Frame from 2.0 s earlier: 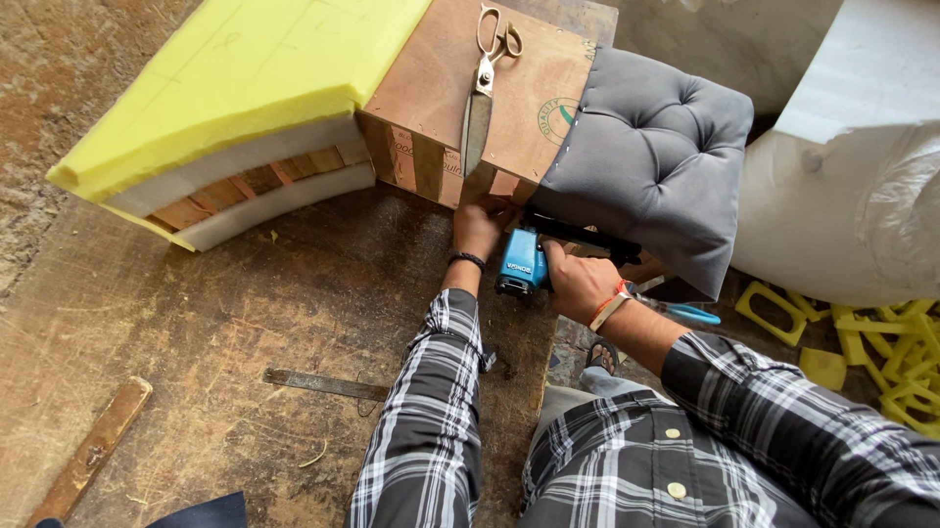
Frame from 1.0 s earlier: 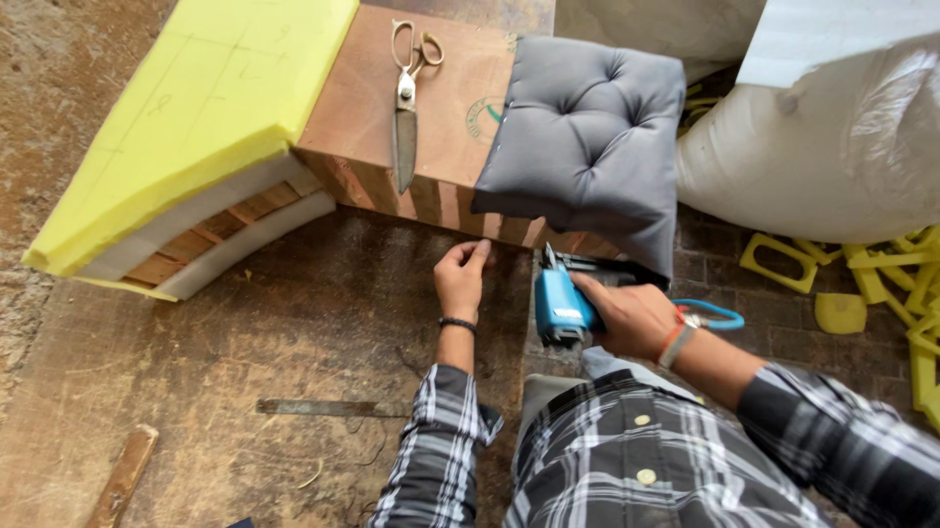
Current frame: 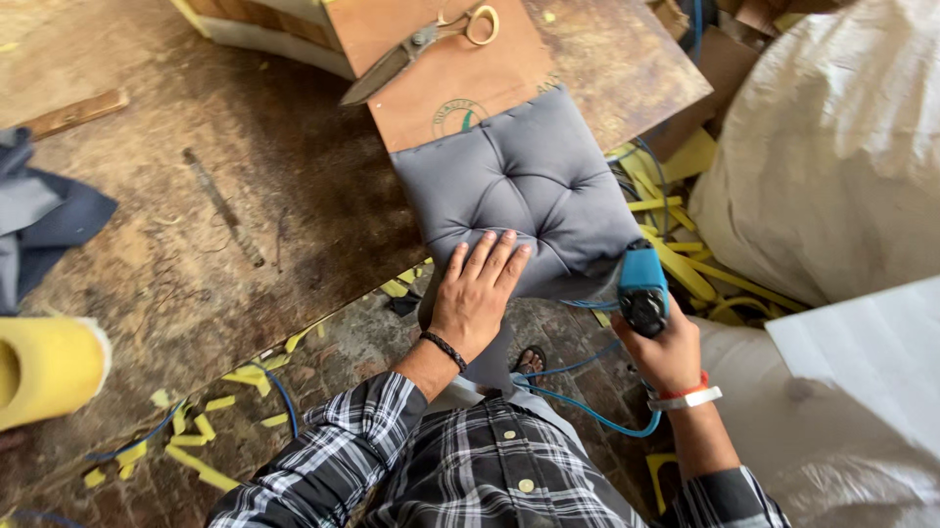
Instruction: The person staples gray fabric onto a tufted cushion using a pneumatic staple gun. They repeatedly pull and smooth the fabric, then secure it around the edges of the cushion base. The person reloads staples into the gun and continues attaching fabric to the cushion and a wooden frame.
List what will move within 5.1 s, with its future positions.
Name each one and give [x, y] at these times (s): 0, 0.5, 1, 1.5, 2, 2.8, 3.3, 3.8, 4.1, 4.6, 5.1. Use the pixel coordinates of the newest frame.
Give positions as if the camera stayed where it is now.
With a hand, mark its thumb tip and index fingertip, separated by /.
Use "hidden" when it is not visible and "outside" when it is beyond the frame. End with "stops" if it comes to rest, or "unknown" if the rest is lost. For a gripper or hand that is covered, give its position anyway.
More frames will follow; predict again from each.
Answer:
blue pneumatic staple gun: [642, 289] [572, 136] [402, 96] [427, 114] [427, 114] [427, 114] [427, 114] [427, 114] [427, 114] [427, 114] [406, 80]
wooden frame with gray tufted cushion and yellow foam: [448, 88] [448, 88] [448, 88] [448, 88] [441, 185] [445, 173] [446, 167] [449, 169] [449, 162] [402, 68] [402, 68]
left hand: [503, 286]/[526, 243] [400, 301]/[427, 247] [408, 310]/[417, 249] [441, 268]/[451, 260] [451, 278]/[459, 275] [458, 287]/[470, 281] [453, 294]/[475, 285] [442, 316]/[461, 310] [411, 347]/[442, 321] [411, 334]/[410, 335] [391, 218]/[388, 238]
right hand: [615, 317]/[634, 297] [568, 181]/[572, 116] [426, 130]/[417, 95] [473, 325]/[467, 308] [511, 424]/[508, 375] [463, 347]/[472, 308] [468, 350]/[479, 316] [467, 331]/[496, 316] [458, 317]/[487, 301] [512, 338]/[521, 343] [435, 109]/[409, 76]

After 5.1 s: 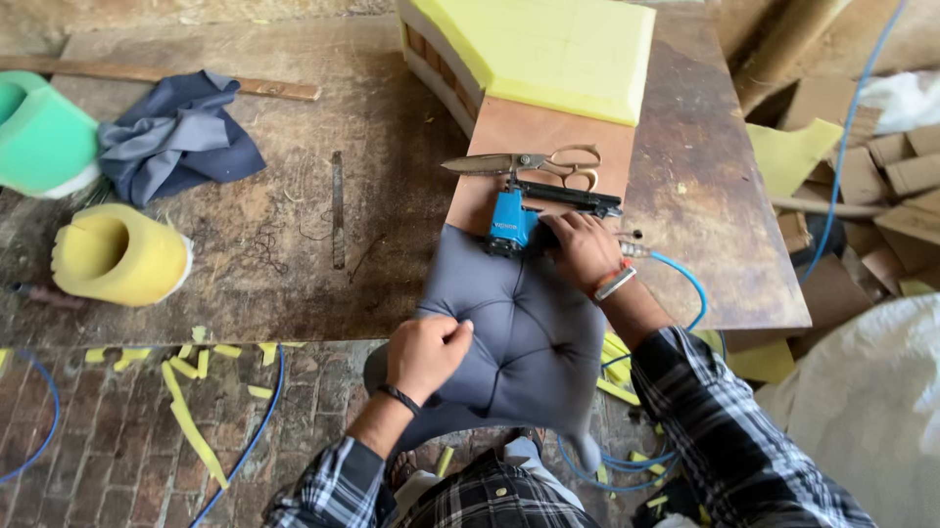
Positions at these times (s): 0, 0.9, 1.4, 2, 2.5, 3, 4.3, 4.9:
blue pneumatic staple gun: [540, 217] [661, 248] [670, 261] [670, 261] [670, 261] hidden hidden hidden
brass-handled scissors: [526, 163] [447, 168] [377, 236] [368, 226] stops
wooden frame with gray tufted cushion and yellow foam: [543, 176] [543, 176] [545, 200] [537, 206] [514, 232] [217, 445] outside outside
left hand: [471, 325]/[460, 338] [430, 177]/[436, 156] [364, 245]/[355, 227] [470, 233]/[455, 221] [449, 334]/[421, 313] outside outside outside
right hand: [552, 249]/[545, 216] [645, 262]/[659, 237] [586, 230]/[603, 242] [585, 236]/[597, 252] [588, 266]/[596, 263] [302, 438]/[320, 410] [333, 475]/[336, 434] outside/[186, 474]

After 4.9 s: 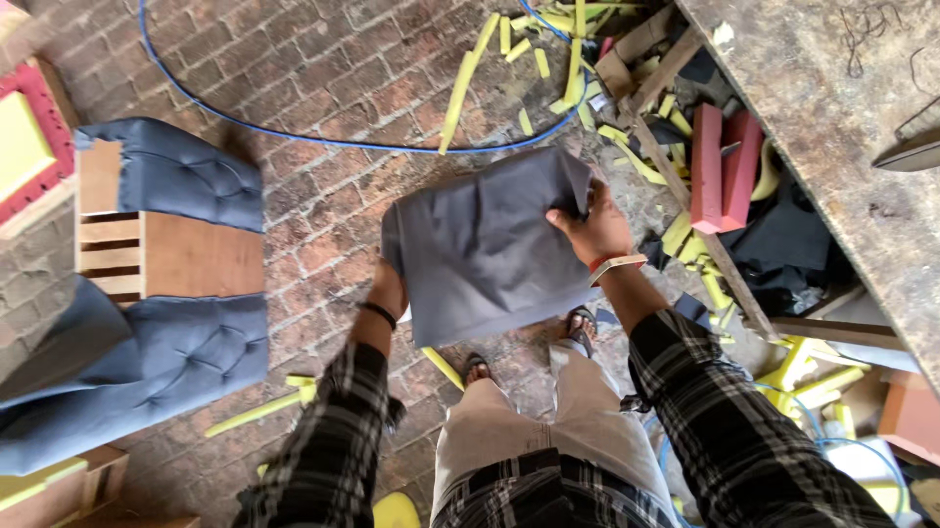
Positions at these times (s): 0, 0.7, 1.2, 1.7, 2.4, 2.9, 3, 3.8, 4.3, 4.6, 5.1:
wooden frame with gray tufted cushion and yellow foam: [492, 246] [487, 234] [480, 257] [491, 263] [498, 265] [503, 283] [499, 279] [501, 261] [506, 273] [502, 271] [498, 271]
left hand: [409, 238]/[422, 239] [386, 258]/[386, 250] [394, 289]/[400, 292] [462, 213]/[504, 194] [505, 160]/[518, 159] [497, 280]/[537, 258] [490, 304]/[530, 290] [497, 321]/[512, 316] [490, 251]/[512, 248] [472, 261]/[493, 261] [503, 299]/[523, 252]
right hand: [541, 207]/[589, 170] [487, 303]/[480, 301] [483, 291]/[498, 274] [477, 312]/[497, 288] [505, 325]/[522, 319] [500, 340]/[516, 335] [500, 337]/[517, 331] [514, 336]/[512, 327] [512, 335]/[525, 330] [505, 337]/[508, 339] [505, 343]/[511, 343]

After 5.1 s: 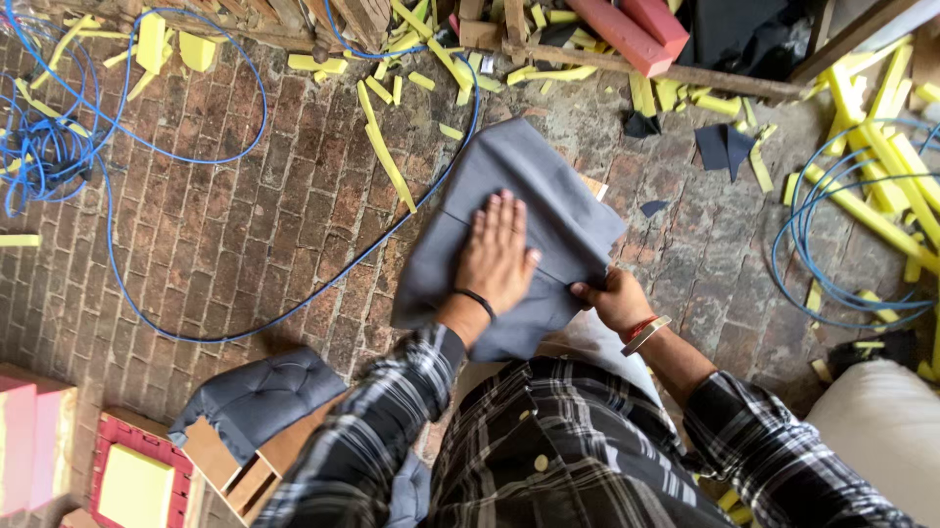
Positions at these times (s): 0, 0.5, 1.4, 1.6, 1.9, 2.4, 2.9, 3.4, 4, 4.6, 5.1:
blue pneumatic staple gun: hidden hidden outside outside outside [620, 295] [596, 284] [594, 291] [757, 60] outside outside
wooden frame with gray tufted cushion and yellow foam: [511, 239] [497, 231] [588, 209] [639, 189] [531, 239] [499, 229] [494, 226] [488, 221] [478, 229] [488, 223] [493, 222]
left hand: [535, 255]/[514, 207] [559, 274]/[528, 222] [601, 245]/[549, 177] [635, 232]/[586, 161] [543, 258]/[510, 202] [535, 254]/[505, 203] [535, 252]/[508, 202] [516, 244]/[497, 201] [539, 243]/[494, 206] [501, 207]/[484, 185] [449, 124]/[469, 126]
right hand: [571, 287]/[576, 283] [559, 275]/[565, 274] outside outside outside [614, 316]/[616, 306] [590, 307]/[596, 295] [593, 308]/[592, 297] [751, 110]/[753, 82] [607, 77]/[610, 60] [497, 148]/[524, 132]

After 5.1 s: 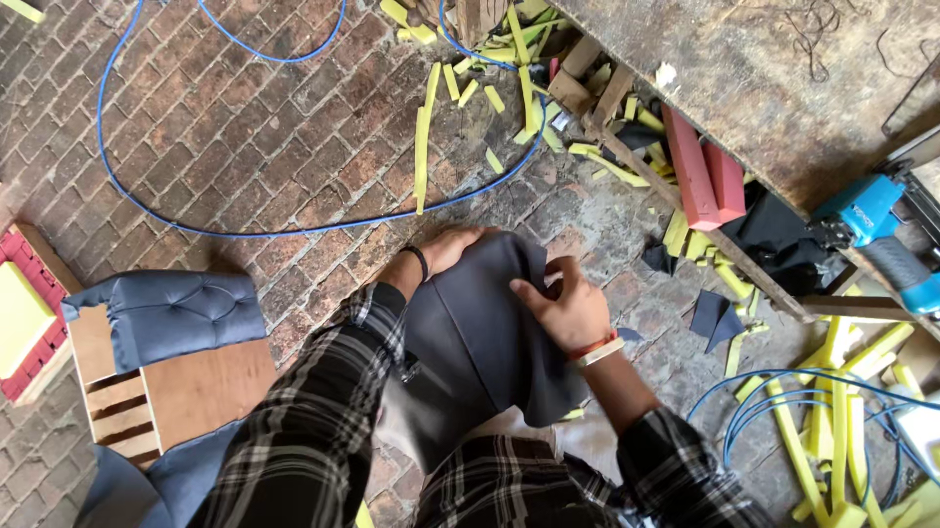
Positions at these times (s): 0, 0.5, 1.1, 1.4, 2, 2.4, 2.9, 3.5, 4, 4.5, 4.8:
blue pneumatic staple gun: [886, 238] [886, 238] [886, 238] [886, 238] [889, 222] [787, 231] [621, 309] [635, 366] [622, 338] [590, 302] [644, 343]
wooden frame with gray tufted cushion and yellow foam: [477, 337] [475, 348] [492, 344] [464, 346] [450, 322] [450, 316] [446, 313] [468, 327] [463, 319] stops
left hand: [490, 221]/[508, 226] [512, 264]/[514, 218] [555, 315]/[525, 262] [543, 303]/[505, 262] [552, 317]/[512, 289] [540, 325]/[513, 285] [529, 327]/[513, 286] [550, 340]/[543, 295] [567, 348]/[566, 328] [564, 319]/[533, 271] [544, 313]/[521, 270]
right hand: [518, 284]/[551, 277] [558, 264]/[553, 278] [601, 326]/[600, 331] [565, 301]/[558, 315] [813, 238]/[882, 198] [760, 265]/[790, 247] [596, 308]/[594, 312] [606, 354]/[602, 345] [580, 333]/[592, 323] [560, 307]/[570, 311] [635, 342]/[603, 339]

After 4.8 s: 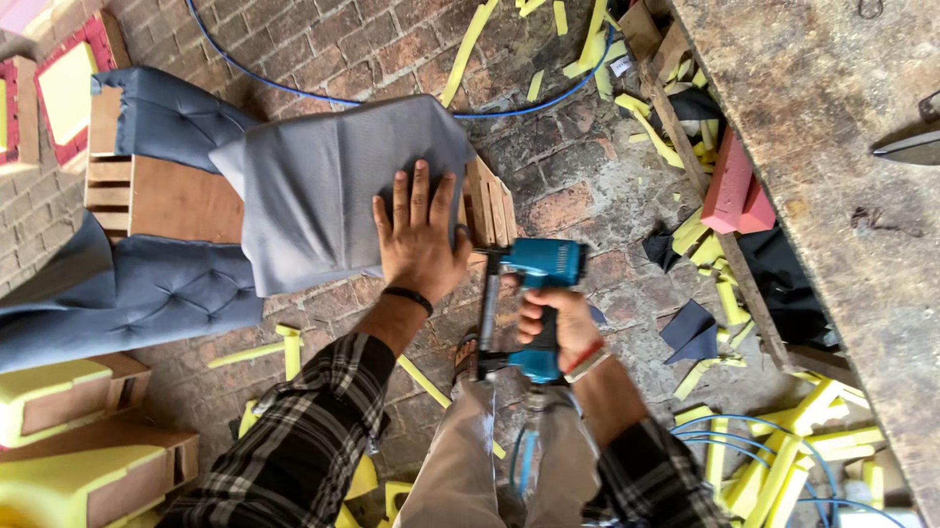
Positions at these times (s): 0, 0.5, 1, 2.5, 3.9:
blue pneumatic staple gun: [535, 293] [531, 289] [524, 281] [433, 347] [523, 284]
wooden frame with gray tufted cushion and yellow foam: [367, 194] [365, 194] [358, 201] [355, 223] [398, 335]
left hand: [458, 229]/[446, 171] [454, 234]/[444, 177] [456, 240]/[441, 180] [398, 261]/[417, 210] [464, 320]/[463, 283]
right hand: [532, 292]/[507, 280] [522, 289]/[495, 276] [524, 281]/[496, 278] [425, 359]/[434, 348] [499, 302]/[505, 291]

